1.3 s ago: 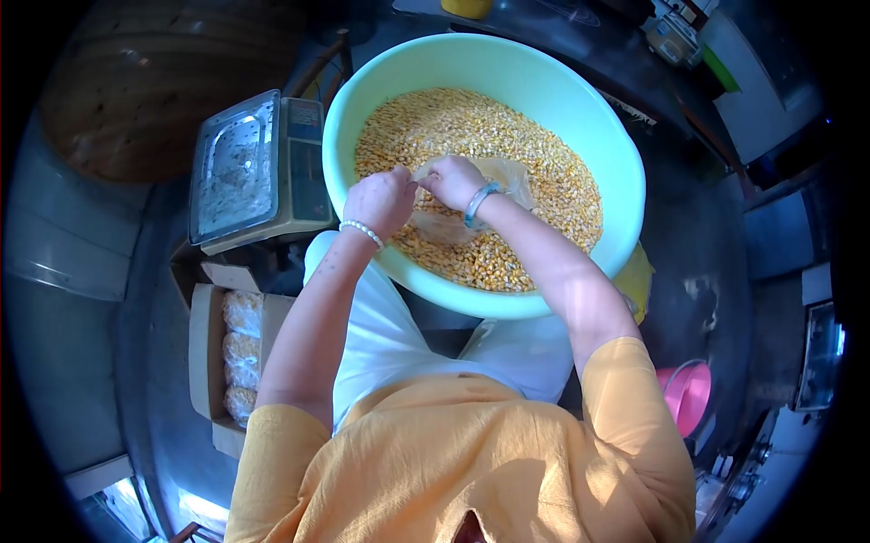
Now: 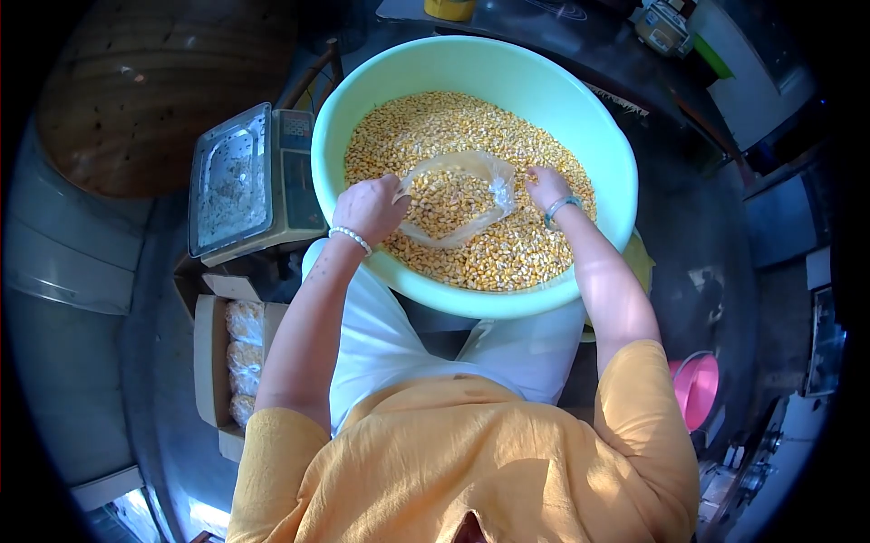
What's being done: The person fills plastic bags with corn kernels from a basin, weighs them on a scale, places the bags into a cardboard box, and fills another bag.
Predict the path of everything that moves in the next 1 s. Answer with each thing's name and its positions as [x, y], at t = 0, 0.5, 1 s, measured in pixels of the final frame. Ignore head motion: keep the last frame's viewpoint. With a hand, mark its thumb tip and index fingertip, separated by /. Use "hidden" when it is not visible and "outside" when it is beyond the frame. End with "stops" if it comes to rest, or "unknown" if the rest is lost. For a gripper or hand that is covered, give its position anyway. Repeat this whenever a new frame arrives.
right hand: [526, 177]/[529, 172] [506, 200]/[511, 203] [509, 196]/[516, 199]

